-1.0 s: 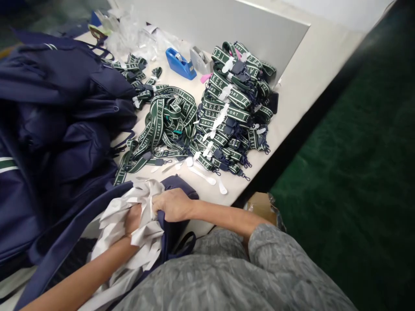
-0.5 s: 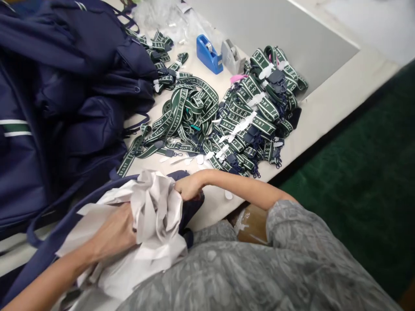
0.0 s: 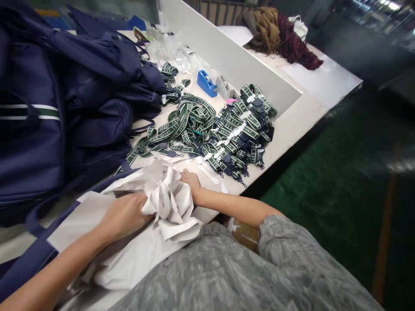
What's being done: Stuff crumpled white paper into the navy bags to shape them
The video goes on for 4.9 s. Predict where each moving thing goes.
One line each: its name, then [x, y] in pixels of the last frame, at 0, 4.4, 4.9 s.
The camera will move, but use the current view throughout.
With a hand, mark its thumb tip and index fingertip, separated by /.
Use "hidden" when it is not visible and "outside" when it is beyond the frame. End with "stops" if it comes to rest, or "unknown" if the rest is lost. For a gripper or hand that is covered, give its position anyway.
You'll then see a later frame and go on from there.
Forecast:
navy bag: [104, 220] [159, 200] [151, 203]
right hand: [177, 181]/[175, 181] [176, 229]/[170, 226] unknown

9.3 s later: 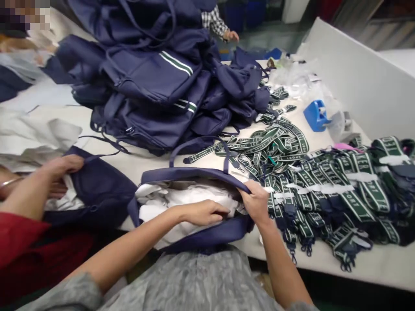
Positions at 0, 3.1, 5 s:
navy bag: [193, 220] [175, 222] [165, 208]
crumpled white paper: [185, 200] [196, 212] [188, 187]
left hand: [225, 219]/[233, 217] [155, 216]/[163, 205] [146, 177]/[146, 188]
right hand: [239, 185]/[241, 192] [161, 208]/[160, 210] [167, 208]/[166, 203]

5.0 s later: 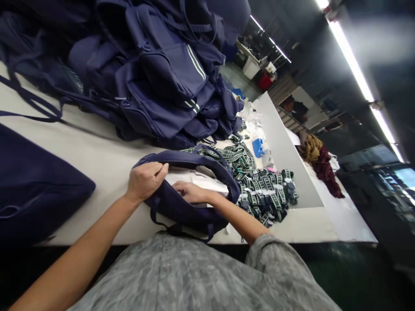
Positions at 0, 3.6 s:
left hand: [165, 165]/[158, 177] outside

